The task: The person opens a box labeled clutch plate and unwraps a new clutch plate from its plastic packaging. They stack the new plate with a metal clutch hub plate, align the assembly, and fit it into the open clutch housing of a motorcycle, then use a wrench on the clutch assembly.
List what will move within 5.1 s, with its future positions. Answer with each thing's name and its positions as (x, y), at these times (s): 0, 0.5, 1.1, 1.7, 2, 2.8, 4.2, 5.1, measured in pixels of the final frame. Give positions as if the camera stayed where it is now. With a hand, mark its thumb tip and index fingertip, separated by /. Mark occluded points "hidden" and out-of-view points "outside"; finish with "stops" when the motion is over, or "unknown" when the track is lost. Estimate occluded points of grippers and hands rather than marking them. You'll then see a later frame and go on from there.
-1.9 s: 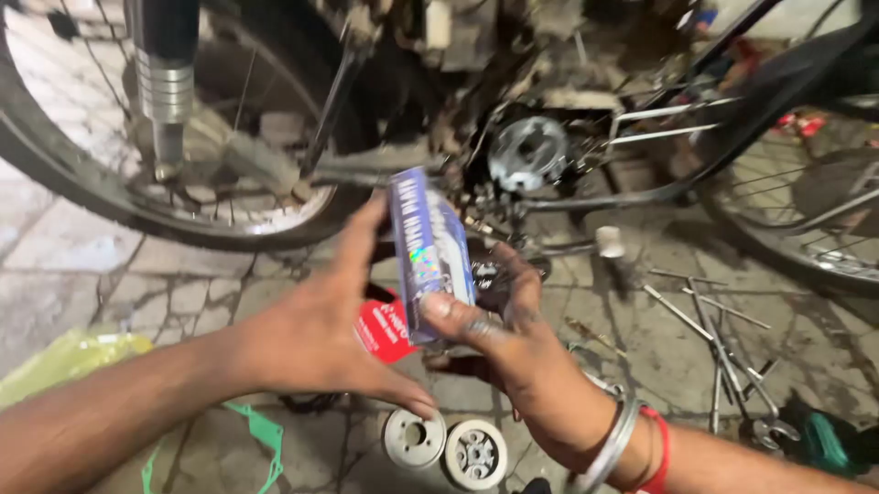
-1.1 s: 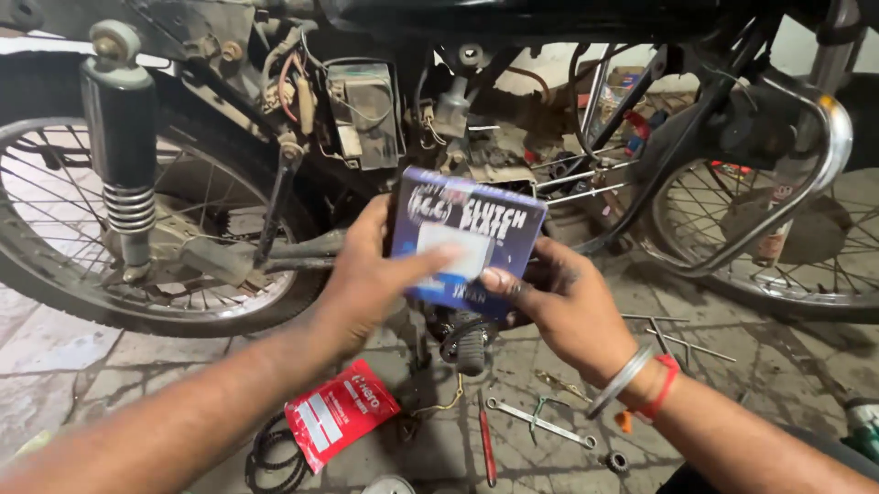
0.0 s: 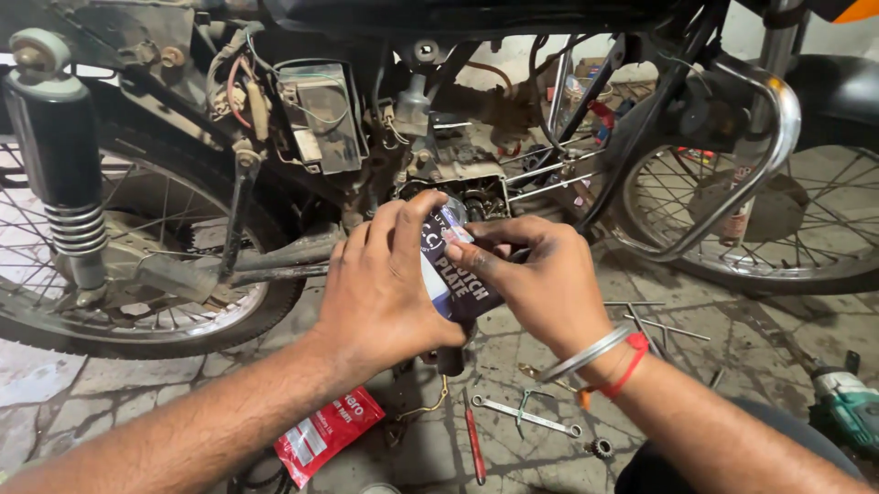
blue clutch plate box: (453, 268) (464, 265) (462, 273) (472, 289) (471, 291) (474, 284) (469, 259) hidden
clear plastic wrapper: hidden hidden hidden hidden hidden hidden (507, 214) (536, 228)
left hand: (453, 330)/(436, 194) (460, 316)/(446, 191) (463, 343)/(443, 205) (460, 356)/(469, 227) (454, 365)/(476, 233) (456, 359)/(473, 198) (470, 317)/(457, 167) (368, 393)/(364, 333)
right hand: (454, 258)/(461, 236) (483, 251)/(492, 236) (493, 275)/(472, 256) (483, 283)/(474, 266) (484, 282)/(479, 284) (487, 276)/(487, 269) (529, 224)/(543, 211) (620, 197)/(616, 194)

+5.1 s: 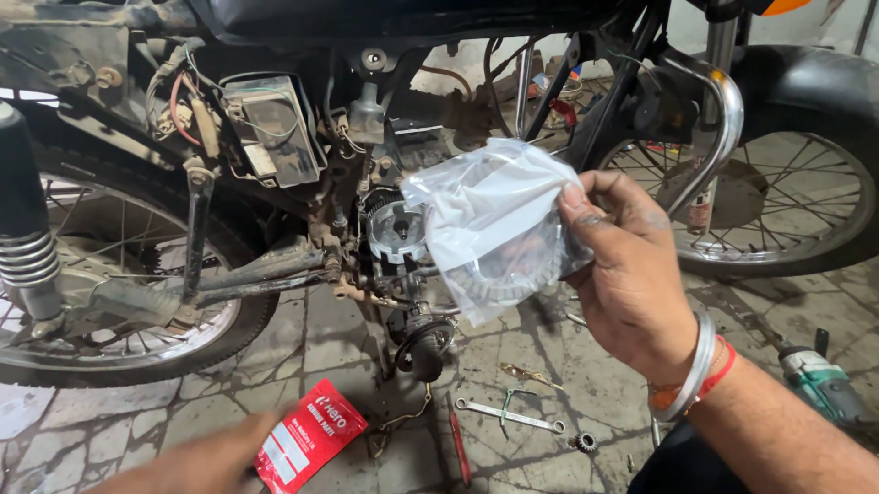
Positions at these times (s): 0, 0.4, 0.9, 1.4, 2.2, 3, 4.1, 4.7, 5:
clear plastic wrapper: (497, 226) (462, 230) (460, 252) (447, 249) (472, 280) (422, 290) (444, 274) (407, 261) (334, 262)
stack of new clutch plates: (508, 254) (469, 254) (456, 279) (443, 276) (473, 307) (422, 300) (428, 314) (410, 257) (343, 268)
left hand: (346, 399)/(343, 340) (443, 159)/(448, 169) (431, 202)/(432, 205) (406, 185)/(405, 195) (471, 220)/(467, 231) (438, 183)/(441, 192) (446, 161)/(407, 231) (375, 206)/(403, 226) (312, 204)/(347, 229)
right hand: (573, 193)/(570, 190) (532, 205)/(532, 195) (510, 189)/(502, 185) (512, 187)/(497, 191) (490, 215)/(486, 209) (464, 237)/(449, 247) (419, 290)/(412, 268) (425, 356)/(410, 296) (531, 472)/(523, 461)

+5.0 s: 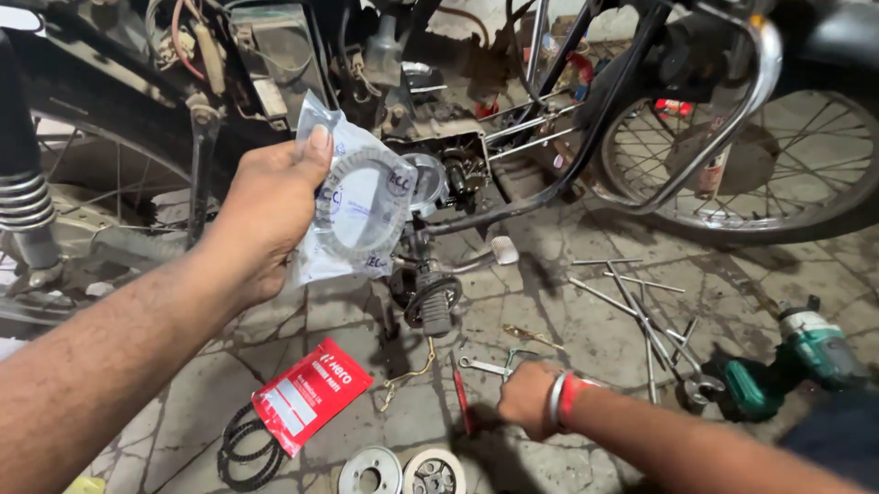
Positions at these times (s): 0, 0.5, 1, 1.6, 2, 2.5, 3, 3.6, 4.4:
clear plastic wrapper: (352, 199) (308, 240) (285, 269) (341, 300) (457, 359) (460, 359) (468, 358) (440, 326) (420, 323)
stack of new clutch plates: (361, 206) (314, 252) (289, 274) (346, 302) (457, 369) (462, 362) (473, 362) (446, 334) (429, 338)
red utility knife: (461, 398) (458, 366) outside (538, 365) (522, 452) (584, 438) (540, 452) (645, 319) (470, 302)
black cloth rag: hidden outside outside (488, 463) stops
left hand: (328, 134)/(364, 164) (279, 182)/(321, 211) (244, 202)/(284, 225) (323, 228)/(349, 248) (466, 296)/(457, 320) (462, 299)/(466, 322) (467, 294)/(473, 318) (445, 264)/(452, 296) (426, 240)/(452, 272)
right hand: (537, 418)/(528, 409) (466, 389)/(477, 382) outside (553, 350)/(569, 356) (546, 450)/(559, 455) (593, 444)/(612, 442) (591, 466)/(547, 446) (721, 344)/(657, 309) (557, 309)/(450, 285)

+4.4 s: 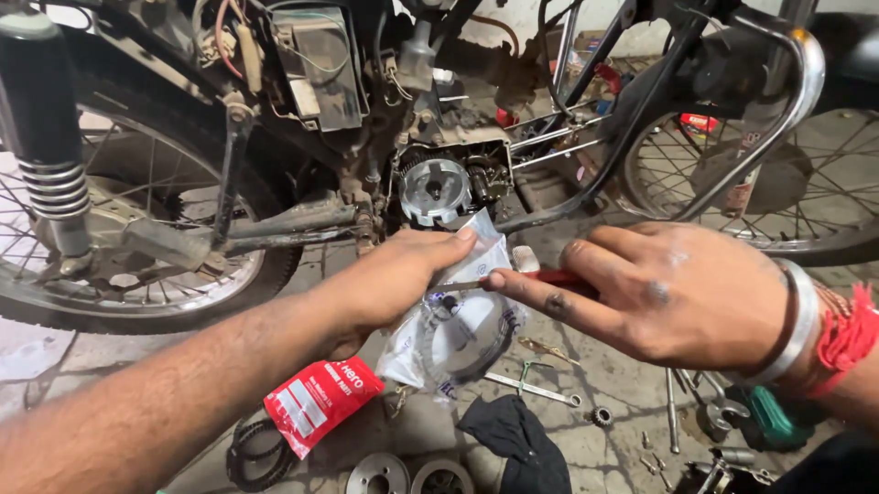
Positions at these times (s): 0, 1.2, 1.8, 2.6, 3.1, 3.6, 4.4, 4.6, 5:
clear plastic wrapper: (456, 318) (420, 296) (447, 318) (439, 331) (438, 332) (380, 310) (458, 336) (466, 331) (462, 307)
stack of new clutch plates: (464, 333) (427, 300) (444, 332) (441, 336) (440, 336) (379, 317) (467, 347) (472, 340) (474, 321)
red utility knife: (529, 280) (564, 239) (521, 289) (528, 284) (552, 280) (600, 360) (534, 413) stops
left hand: (467, 236)/(488, 271) (415, 235)/(410, 263) (445, 243)/(437, 266) (447, 256)/(447, 268) (444, 260)/(447, 264) (382, 233)/(363, 257) (463, 255)/(463, 284) (480, 254)/(475, 278) (469, 225)/(457, 253)
right hand: (599, 304)/(496, 274) (665, 258)/(576, 210) (562, 314)/(483, 277) (586, 327)/(501, 264) (602, 315)/(513, 256) (627, 365)/(585, 344) (486, 320)/(477, 283) (523, 306)/(496, 279) (525, 306)/(503, 273)

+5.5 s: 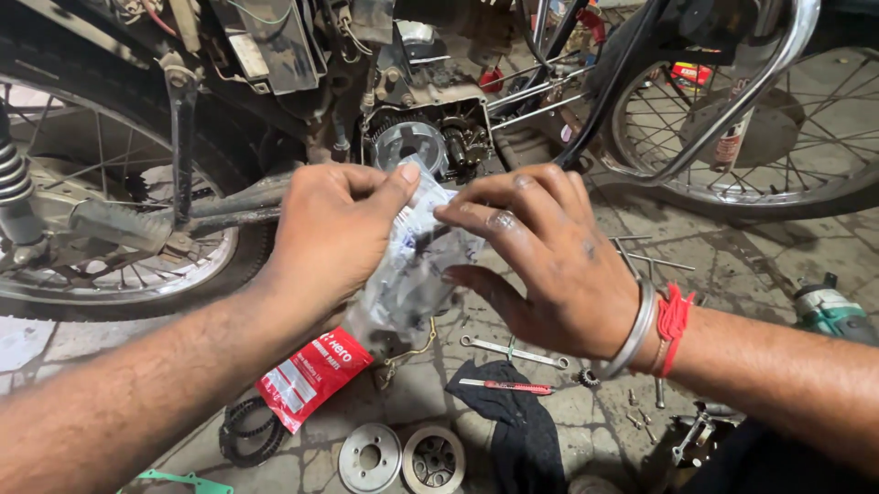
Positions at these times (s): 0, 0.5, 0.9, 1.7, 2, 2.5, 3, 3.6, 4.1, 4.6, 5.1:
clear plastic wrapper: (419, 261) (417, 248) (416, 241) (425, 184) (450, 212) (452, 200) (407, 170) (221, 401) (236, 489) stops
stack of new clutch plates: (426, 274) (427, 263) (425, 256) (435, 195) (455, 216) (464, 194) (470, 146) (562, 127) (453, 200) (381, 243) (377, 405)
left hand: (413, 171)/(414, 204) (410, 158)/(403, 187) (380, 161)/(380, 173) (368, 125)/(382, 167) (432, 137)/(436, 175) (376, 133)/(420, 173) (338, 125)/(351, 138) (238, 328)/(247, 302) (409, 250)/(408, 264) (416, 208)/(436, 246) (434, 301)/(411, 348)
right hand: (454, 280)/(447, 215) (476, 276)/(449, 257) (514, 283)/(460, 282) (467, 291)/(467, 266) (476, 176)/(456, 204) (482, 205)/(462, 191) (508, 187)/(478, 176) (620, 150)/(610, 137) (499, 268)/(484, 243) (447, 304)/(451, 266) (474, 397)/(485, 378)

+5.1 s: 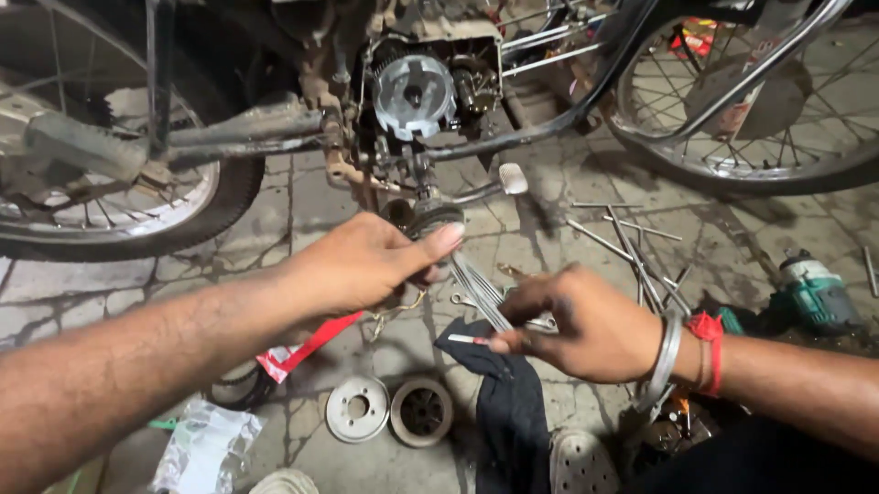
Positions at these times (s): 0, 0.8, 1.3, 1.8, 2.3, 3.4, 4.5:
stack of new clutch plates: (477, 291) (491, 378) (502, 375) (500, 380) (492, 371) stops
single clutch friction plate: hidden hidden hidden hidden (486, 369) (386, 198) (350, 204)
metal clutch hub: (422, 410) (422, 410) (435, 396) (408, 376) (343, 141) (389, 179) (361, 187)
left hand: (456, 241)/(422, 293) (372, 450)/(354, 360) (423, 457)/(428, 359) (405, 423)/(415, 342) (309, 108)/(359, 120) (334, 118)/(418, 163) (330, 134)/(397, 163)
right hand: (492, 342)/(501, 325) (505, 416)/(507, 410) (512, 428)/(509, 412) (505, 421)/(507, 413) (479, 398)/(486, 389) (426, 281)/(391, 230) (383, 297)/(392, 266)

